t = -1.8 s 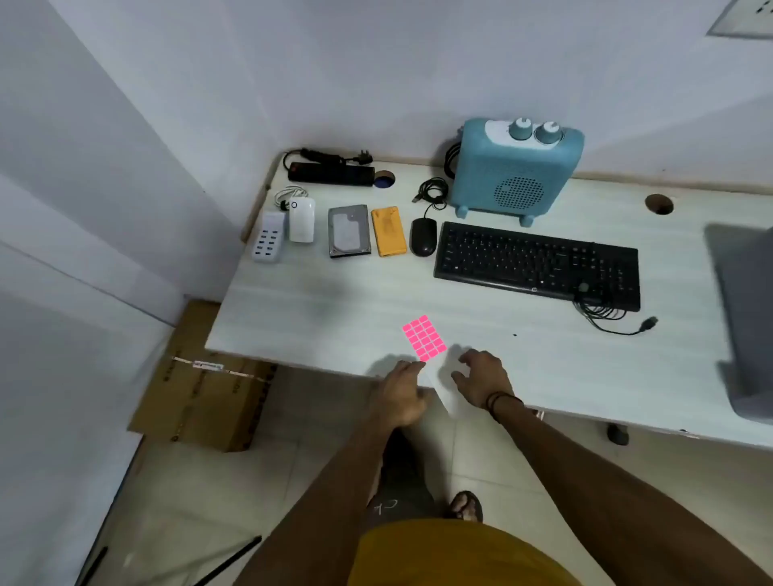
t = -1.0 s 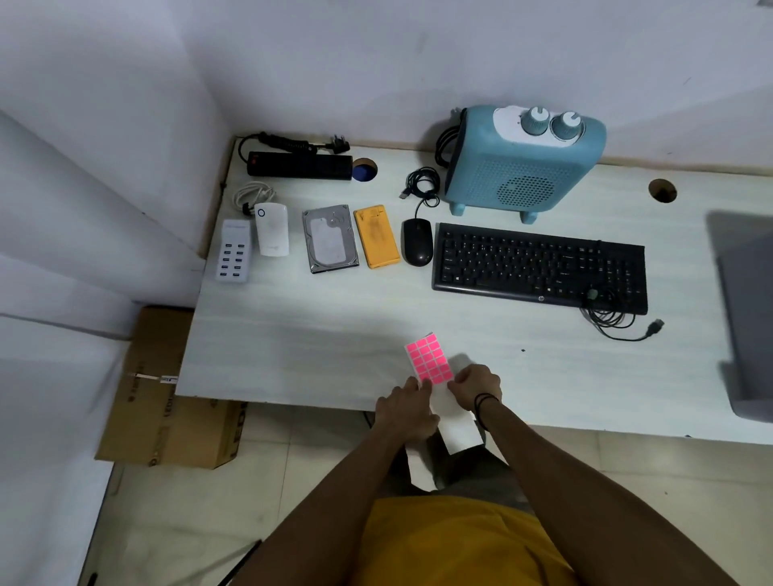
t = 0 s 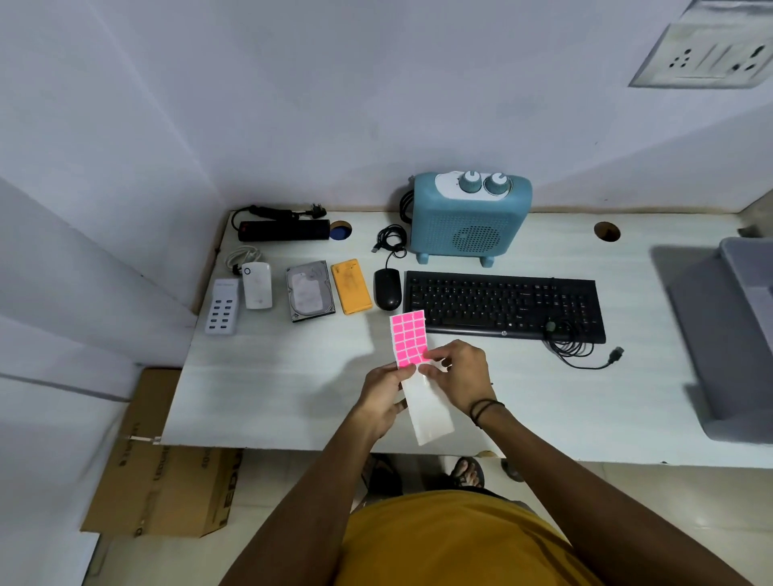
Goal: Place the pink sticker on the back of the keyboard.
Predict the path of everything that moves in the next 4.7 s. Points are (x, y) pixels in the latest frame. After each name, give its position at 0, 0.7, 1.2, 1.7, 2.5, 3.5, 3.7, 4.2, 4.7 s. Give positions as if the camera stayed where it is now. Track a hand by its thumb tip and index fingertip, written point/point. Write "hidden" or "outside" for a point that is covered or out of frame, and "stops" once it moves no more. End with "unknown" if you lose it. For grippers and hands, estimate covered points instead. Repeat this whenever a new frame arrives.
sheet of pink stickers: (419, 376) (409, 398) stops
black wired keyboard: (502, 306) (502, 306) (502, 306) (502, 306) (507, 300) (519, 322) (518, 323) (518, 317) (518, 316)
small pink sticker: hidden (445, 369) (432, 346) (432, 307) (472, 306) (443, 314) (441, 315) (446, 314) (450, 313)
left hand: (413, 369)/(421, 364) (405, 386)/(406, 391) (418, 344)/(421, 345) (430, 311)/(431, 309) (476, 307)/(475, 309) (442, 317)/(440, 313) (442, 316)/(437, 310) (451, 310)/(446, 309) (448, 316)/(434, 311)
right hand: (421, 367)/(424, 354) (446, 371)/(447, 371) (434, 345)/(431, 345) (444, 296)/(441, 299) (484, 268)/(488, 276) (504, 352)/(495, 335) (497, 352)/(495, 337) (469, 330)/(475, 325) (455, 311)/(475, 316)

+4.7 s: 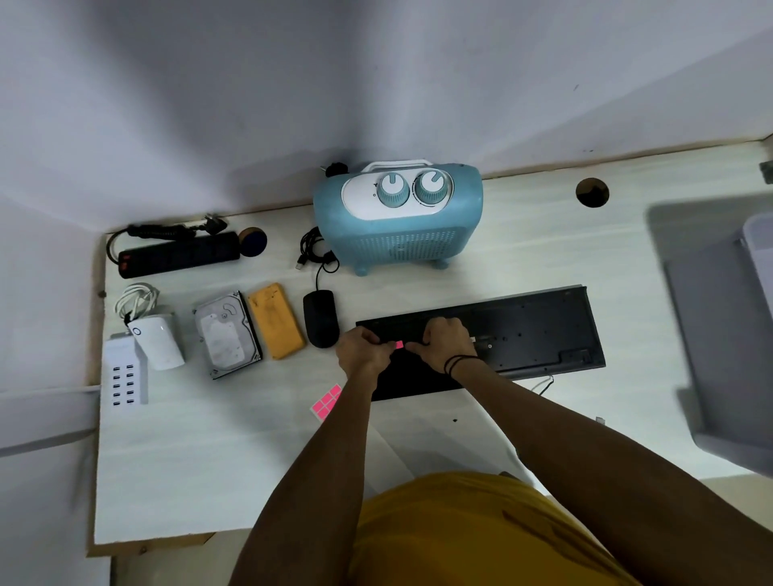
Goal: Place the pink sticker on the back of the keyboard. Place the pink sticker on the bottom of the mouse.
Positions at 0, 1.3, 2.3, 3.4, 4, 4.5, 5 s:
sheet of pink stickers: (368, 442) (368, 442) (368, 442) (368, 442) (361, 445) (348, 463) (320, 460)
black wired keyboard: (481, 342) (484, 345) (457, 333) (475, 353) stops
left hand: (398, 345)/(380, 343) (413, 396)/(417, 376) (385, 321)/(390, 320) (367, 355)/(375, 353) (346, 490)/(344, 447) (346, 483)/(336, 448) (316, 448)/(316, 435)
right hand: (403, 346)/(429, 344) (528, 452)/(556, 425) (543, 256)/(521, 263) (417, 356)/(410, 335) (365, 452)/(384, 425) (364, 458)/(365, 456) (330, 443)/(327, 433)

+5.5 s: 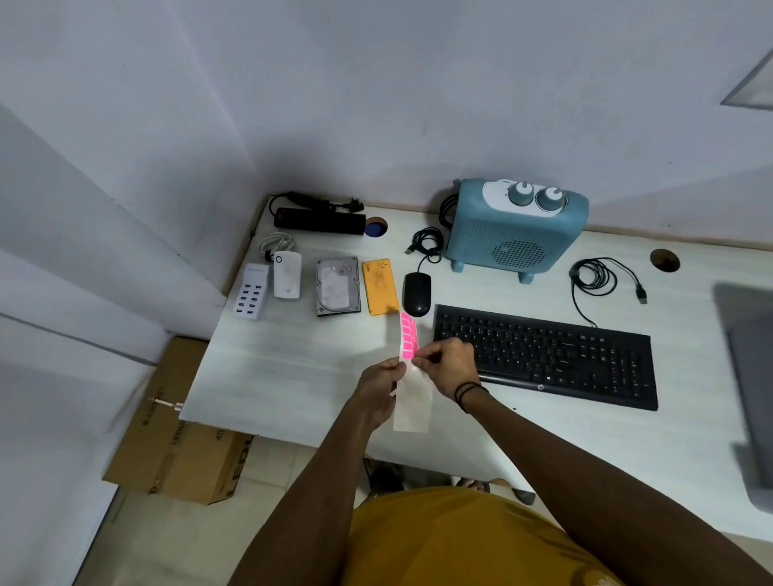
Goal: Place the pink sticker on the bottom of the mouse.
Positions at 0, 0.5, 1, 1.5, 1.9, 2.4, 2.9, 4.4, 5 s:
sheet of pink stickers: (411, 371) (388, 388) (394, 385) stops
black wired mouse: (417, 294) (417, 294) (417, 294) (420, 293) (426, 276) (424, 269) (433, 264) (420, 294) (423, 298)
small pink sticker: hidden (421, 352) (432, 314) (462, 291) (464, 260) (443, 252) hidden hidden hidden
left hand: (404, 370)/(413, 364) (375, 385)/(373, 381) (400, 307)/(389, 304) (436, 289)/(408, 271) (425, 261)/(427, 267) (417, 258)/(437, 253) (421, 256)/(442, 247) (431, 291)/(415, 276) (433, 294)/(412, 281)
right hand: (416, 361)/(416, 357) (421, 354)/(421, 352) (431, 314)/(430, 316) (458, 290)/(463, 287) (463, 263)/(466, 261) (442, 255)/(452, 244) (445, 245)/(468, 238) (427, 253)/(425, 258) (434, 269)/(435, 274)

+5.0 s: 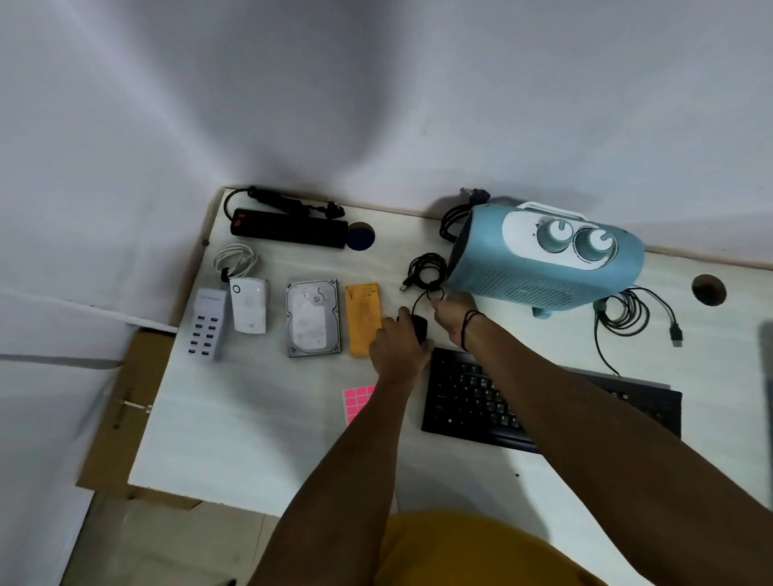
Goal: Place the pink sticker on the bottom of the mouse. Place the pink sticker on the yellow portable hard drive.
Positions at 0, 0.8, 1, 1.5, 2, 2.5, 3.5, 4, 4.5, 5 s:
sheet of pink stickers: (368, 429) (370, 450) (370, 449) (367, 448) (368, 447) (365, 440) (346, 448) stops
yellow portable hard drive: (364, 319) (364, 319) (364, 319) (364, 319) (364, 319) (364, 319) (364, 319) (364, 319) (367, 314) (376, 297)
small pink sticker: hidden hidden hidden hidden hidden (344, 436) hidden hidden (399, 340) (405, 315)
left hand: (430, 340)/(404, 319) (358, 468)/(362, 440) (357, 476)/(363, 450) (358, 461)/(356, 443) (351, 467)/(358, 439) (343, 448)/(342, 442) (323, 447)/(328, 445) (321, 391)/(319, 391) (383, 318)/(354, 303) (382, 283)/(378, 295)
right hand: (431, 300)/(432, 305) (392, 441)/(390, 451) (377, 444)/(385, 448) unknown

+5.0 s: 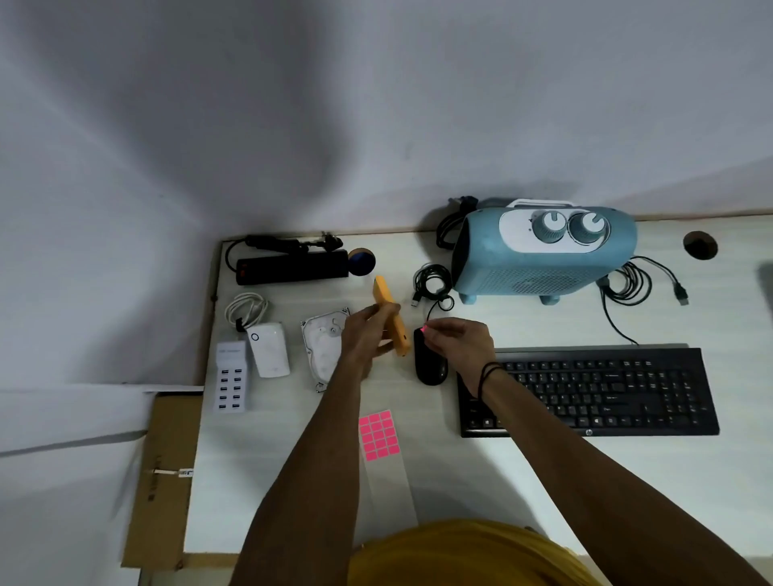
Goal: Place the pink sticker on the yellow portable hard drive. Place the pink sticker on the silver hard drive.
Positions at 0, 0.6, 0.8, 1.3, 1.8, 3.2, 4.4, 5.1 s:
yellow portable hard drive: (391, 317) (367, 341) (377, 347) (387, 347) stops
small pink sticker: (424, 329) (400, 334) (397, 350) (387, 356) (386, 352) hidden hidden hidden
left hand: (395, 302)/(392, 315) (372, 339)/(383, 329) (381, 355)/(376, 331) (392, 364)/(383, 328) (386, 352)/(382, 324) (388, 359)/(377, 340) (375, 363)/(370, 352) (364, 492)/(368, 458)
right hand: (420, 331)/(424, 327) (403, 338)/(401, 333) (402, 348)/(395, 344) (390, 357)/(405, 325) (386, 357)/(404, 351) (407, 354)/(405, 340) (398, 362)/(399, 355) (399, 455)/(408, 446)

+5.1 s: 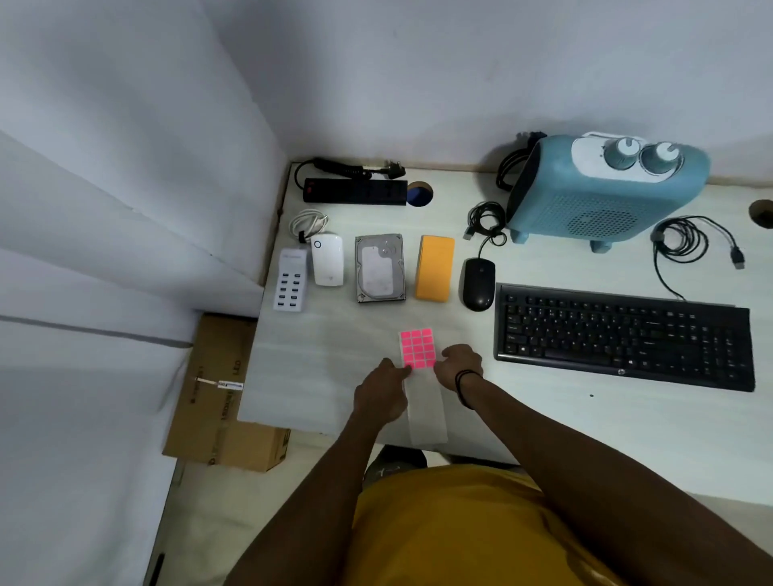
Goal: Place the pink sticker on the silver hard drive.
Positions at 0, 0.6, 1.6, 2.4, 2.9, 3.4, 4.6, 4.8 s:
sheet of pink stickers: (423, 383) (413, 365) (422, 347) (403, 375) stops
silver hard drive: (379, 267) (379, 267) (379, 267) (379, 267) (380, 262) (384, 256) (409, 262) (415, 266)
small pink sticker: hidden hidden (415, 325) hidden hidden hidden (433, 240) (434, 246)
left hand: (401, 392)/(406, 367) (396, 362)/(386, 350) (406, 344)/(407, 331) (380, 343)/(370, 350) (405, 267)/(373, 251) (406, 256)/(370, 239) (390, 247)/(394, 241) (401, 248)/(398, 241)
right hand: (438, 363)/(446, 360) (416, 357)/(421, 355) (421, 334)/(417, 332) (417, 326)/(419, 328) (423, 273)/(425, 269) (428, 258)/(428, 255) (439, 247)/(433, 242) (436, 252)/(433, 247)

